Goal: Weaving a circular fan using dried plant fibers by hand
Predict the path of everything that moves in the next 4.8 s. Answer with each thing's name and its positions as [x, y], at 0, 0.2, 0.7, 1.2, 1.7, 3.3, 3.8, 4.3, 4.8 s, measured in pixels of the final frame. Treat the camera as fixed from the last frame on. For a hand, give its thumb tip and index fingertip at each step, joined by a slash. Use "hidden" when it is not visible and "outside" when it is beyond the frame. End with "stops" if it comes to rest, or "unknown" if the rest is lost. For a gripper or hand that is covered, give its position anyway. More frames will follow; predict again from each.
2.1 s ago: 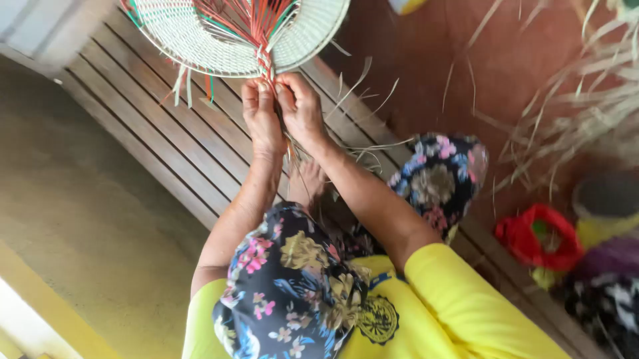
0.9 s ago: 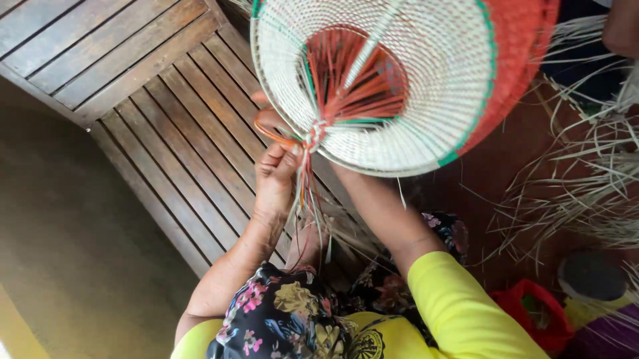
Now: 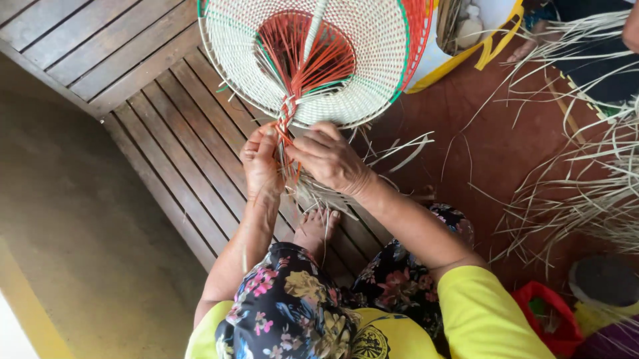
round woven fan with loose fiber ends: [312, 40] [285, 33] [350, 72] [316, 100] [306, 143] [306, 148] [301, 157] [299, 153] [309, 153]
left hand: [273, 128]/[279, 125] [269, 125]/[271, 125] [308, 133]/[302, 133] [307, 174]/[303, 176] [313, 196]/[311, 186] [280, 181]/[282, 155] [200, 172]/[202, 170] unknown
right hand: [290, 154]/[286, 151] [299, 159]/[292, 155] [311, 143]/[298, 137] [323, 160]/[324, 152] [323, 192]/[331, 195] [329, 168]/[320, 157] [318, 191]/[332, 159] [398, 167]/[394, 175] unknown

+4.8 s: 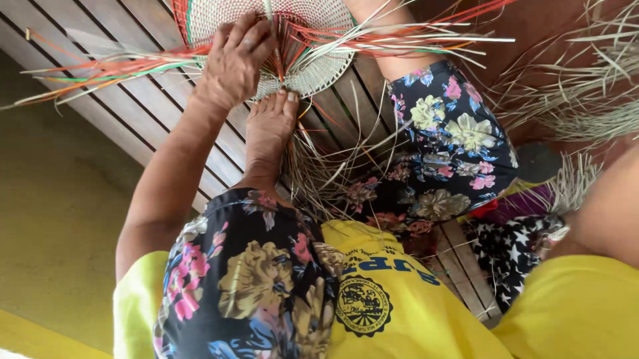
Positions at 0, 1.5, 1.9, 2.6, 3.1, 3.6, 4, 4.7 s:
left hand: [254, 58]/[274, 39] [222, 42]/[213, 16] [260, 101]/[238, 73] [95, 156]/[108, 174] [248, 81]/[262, 71] [238, 75]/[238, 80] [249, 29]/[267, 37] [263, 53]/[268, 49]

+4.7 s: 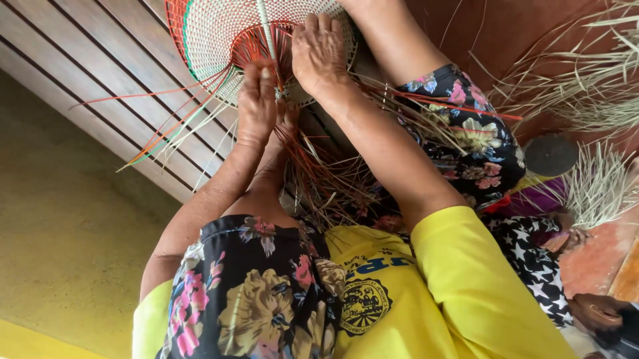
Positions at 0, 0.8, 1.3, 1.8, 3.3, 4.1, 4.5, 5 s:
round woven fan with loose fiber ends: [265, 35] [276, 38] [268, 39] [279, 37] [271, 46] [270, 56] stops
left hand: [266, 69]/[270, 65] [284, 79]/[286, 92] [273, 82]/[282, 98] [290, 93]/[298, 111] [237, 211]/[233, 201] [217, 82]/[225, 66] [260, 138]/[261, 118] [159, 108]/[158, 108]
right hand: [307, 43]/[308, 42] [342, 69]/[336, 69] [352, 137]/[349, 123] [343, 107]/[325, 96] [267, 87]/[266, 88] [273, 91]/[282, 96] stops

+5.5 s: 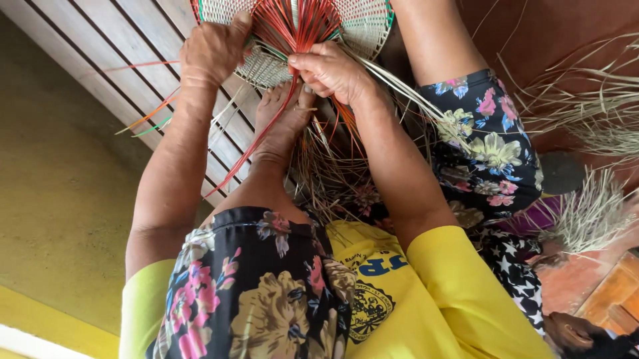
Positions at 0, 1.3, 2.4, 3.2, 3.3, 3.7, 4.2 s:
left hand: [253, 17]/[247, 53] [263, 28]/[253, 20] [260, 36]/[257, 30] [5, 51]/outside [106, 16]/outside [252, 35]/[246, 45] [312, 116]/[316, 106]
right hand: [289, 59]/[293, 71] [294, 56]/[297, 72] [288, 58]/[274, 52] [286, 67]/[293, 75] [286, 67]/[294, 76] [286, 66]/[294, 72] [284, 59]/[291, 86]

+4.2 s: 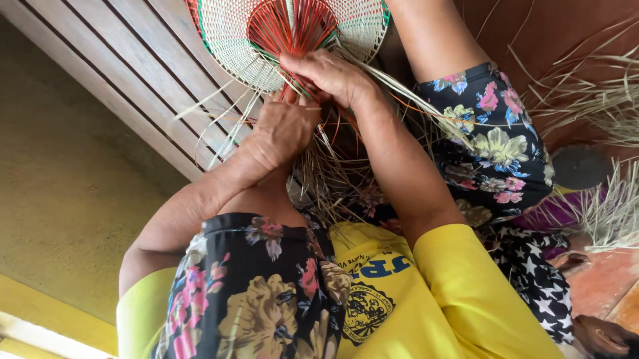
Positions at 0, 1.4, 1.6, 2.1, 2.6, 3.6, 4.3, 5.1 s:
round woven fan with loose fiber ends: [290, 22] [287, 10] [288, 10] [294, 9] [298, 9] [291, 14] [297, 10] [295, 9]
left hand: [313, 117]/[317, 107] [299, 64]/[295, 74] [302, 63]/[299, 73] [305, 63]/[294, 75] [307, 58]/[305, 62] [302, 52]/[311, 59] [304, 48]/[314, 67] [304, 56]/[302, 72]
right hand: [280, 62]/[289, 88] [318, 79]/[314, 86] [325, 74]/[321, 83] [340, 92]/[334, 99] [322, 85]/[333, 101] [348, 33]/[353, 39] [261, 144]/[267, 136] [375, 142]/[373, 148]

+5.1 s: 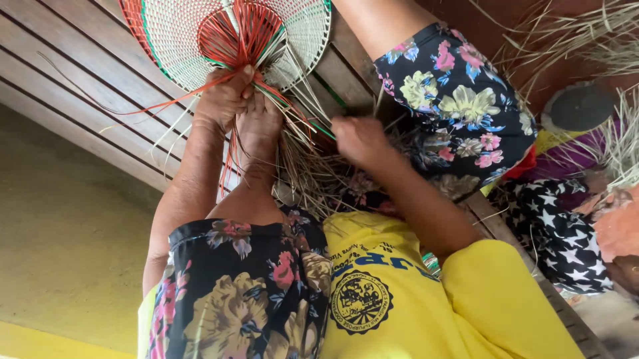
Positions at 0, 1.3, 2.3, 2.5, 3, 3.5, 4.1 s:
round woven fan with loose fiber ends: [232, 25] [232, 35] [238, 48] [232, 38] [234, 36] [235, 41] [235, 42]
left hand: [251, 66]/[254, 83] [251, 70]/[261, 77] [254, 87]/[253, 107] [257, 92]/[244, 108] [252, 94]/[251, 112] [246, 95]/[244, 102] [255, 92]/[257, 108]
right hand: [345, 132]/[345, 139] [234, 129]/[236, 118] [360, 201]/[347, 163] [347, 137]/[347, 110] [269, 60]/[277, 56] [370, 161]/[361, 145] [275, 103]/[275, 79]

